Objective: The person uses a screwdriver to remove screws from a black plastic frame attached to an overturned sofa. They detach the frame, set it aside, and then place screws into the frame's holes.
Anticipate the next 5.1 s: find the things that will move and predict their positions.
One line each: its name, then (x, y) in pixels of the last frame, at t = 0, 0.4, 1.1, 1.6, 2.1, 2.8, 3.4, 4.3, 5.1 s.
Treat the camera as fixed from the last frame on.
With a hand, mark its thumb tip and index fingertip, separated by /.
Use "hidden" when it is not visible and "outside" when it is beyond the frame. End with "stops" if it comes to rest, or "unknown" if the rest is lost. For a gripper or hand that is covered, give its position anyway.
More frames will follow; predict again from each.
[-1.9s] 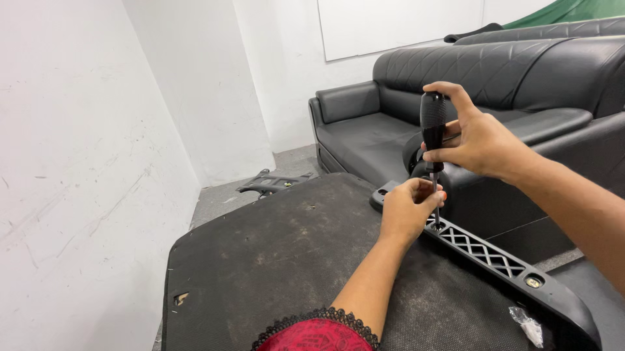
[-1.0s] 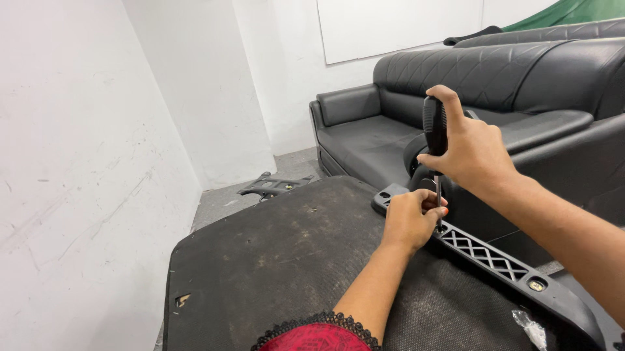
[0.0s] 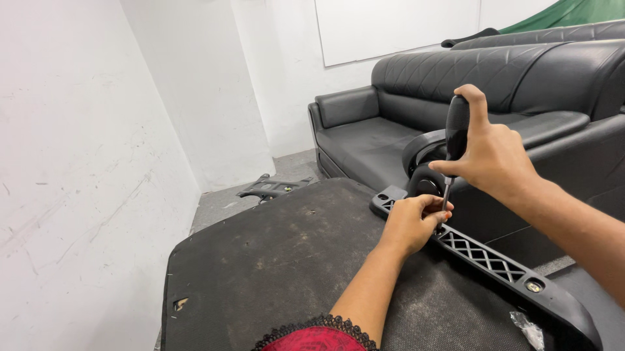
black-handled screwdriver: (454, 151) (438, 149) (444, 151) (432, 150) (440, 149) (438, 150) (446, 147) (438, 148) (434, 147)
left hand: (447, 213)/(448, 205) (443, 211)/(442, 203) (443, 215)/(442, 209) (446, 212)/(435, 211) (444, 214)/(439, 211) stops
right hand: (435, 167)/(464, 92) (435, 165)/(431, 93) (427, 167)/(448, 93) (424, 169)/(423, 96) (425, 166)/(443, 90) (422, 164)/(441, 92) (430, 162)/(449, 88) (430, 163)/(431, 92) (419, 162)/(429, 88)

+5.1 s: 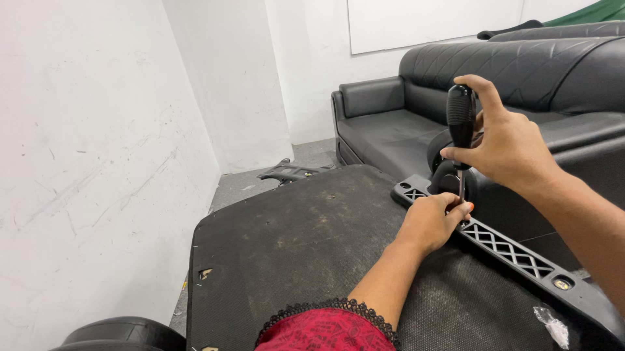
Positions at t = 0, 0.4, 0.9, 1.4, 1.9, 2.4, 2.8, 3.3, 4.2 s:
black-handled screwdriver: (461, 141) (449, 141) (392, 166) (388, 187) (389, 190) (392, 187) (402, 194) stops
brass screw with washer: hidden (407, 268) (407, 268) (406, 262) (425, 192) (426, 192) (435, 202) (438, 202) hidden
left hand: (468, 207)/(462, 210) (459, 183)/(461, 186) (378, 187)/(386, 174) (379, 205)/(377, 194) (377, 206)/(378, 196) (374, 203)/(376, 195) (381, 208)/(385, 200) (383, 213)/(388, 203) (384, 214)/(388, 202)
right hand: (444, 156)/(461, 80) (434, 156)/(457, 75) (423, 200)/(445, 177) (406, 270)/(402, 265) (426, 198)/(427, 194) (426, 192)/(424, 199) (438, 201)/(434, 206) (440, 201)/(442, 200) (428, 190)/(432, 182)

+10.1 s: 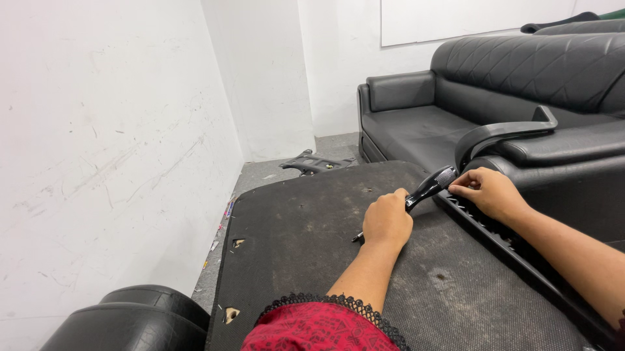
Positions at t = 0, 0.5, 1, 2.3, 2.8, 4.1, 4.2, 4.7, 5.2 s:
black-handled screwdriver: (420, 194) (420, 193) (420, 194) (420, 194) (419, 194) (419, 194) (420, 192) (449, 161) (480, 111)
left hand: (400, 208)/(405, 203) (399, 208)/(405, 201) (400, 208)/(404, 201) (400, 208)/(404, 202) (400, 207)/(404, 201) (399, 207)/(404, 202) (400, 207)/(404, 200) (443, 179)/(436, 173) (471, 223)/(438, 179)
right hand: (451, 189)/(455, 189) (453, 187)/(456, 176) (450, 188)/(458, 177) (454, 190)/(452, 188) (453, 189)/(452, 187) (453, 189)/(452, 189) (452, 189)/(453, 189) (463, 169)/(447, 151) (481, 110)/(489, 92)

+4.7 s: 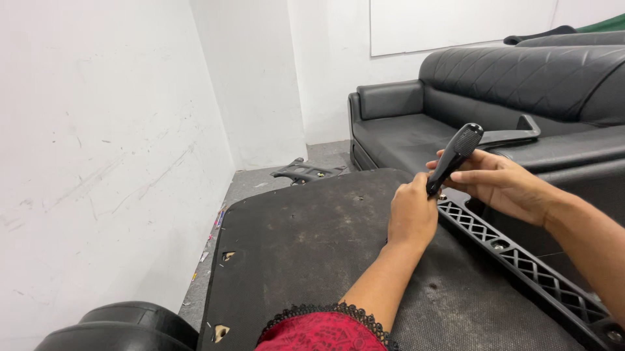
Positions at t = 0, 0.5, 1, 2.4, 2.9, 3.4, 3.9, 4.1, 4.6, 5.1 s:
black-handled screwdriver: (444, 169) (474, 119) (470, 123) (460, 124) (449, 127) (440, 128) (452, 127) (451, 127) (456, 128) (460, 129)
left hand: (438, 186)/(431, 180) (467, 229)/(433, 186) (477, 232)/(459, 209) stops
right hand: (458, 177)/(442, 158) (475, 118)/(483, 101) (469, 122)/(487, 94) (452, 133)/(471, 67) (442, 139)/(451, 73) (435, 146)/(439, 78) (448, 139)/(466, 72) (449, 139)/(464, 73) (454, 144)/(465, 74) (448, 143)/(471, 74)

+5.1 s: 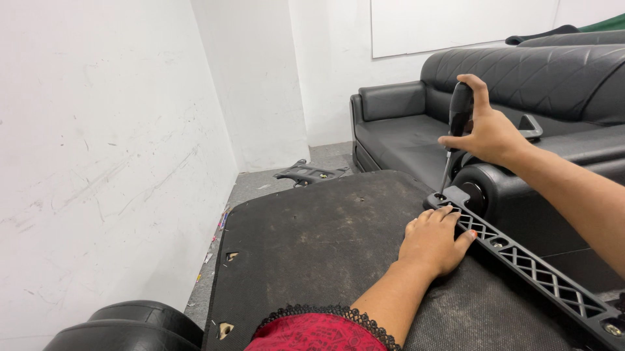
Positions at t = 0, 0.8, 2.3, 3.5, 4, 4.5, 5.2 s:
black-handled screwdriver: (456, 130) (448, 128) (446, 128) (451, 127) (453, 128) (442, 130) (442, 131)
right hand: (445, 144)/(466, 76) (441, 142)/(447, 77) (435, 144)/(451, 76) (441, 142)/(460, 78) (441, 144)/(462, 79) (438, 141)/(445, 81) (434, 146)/(446, 83)

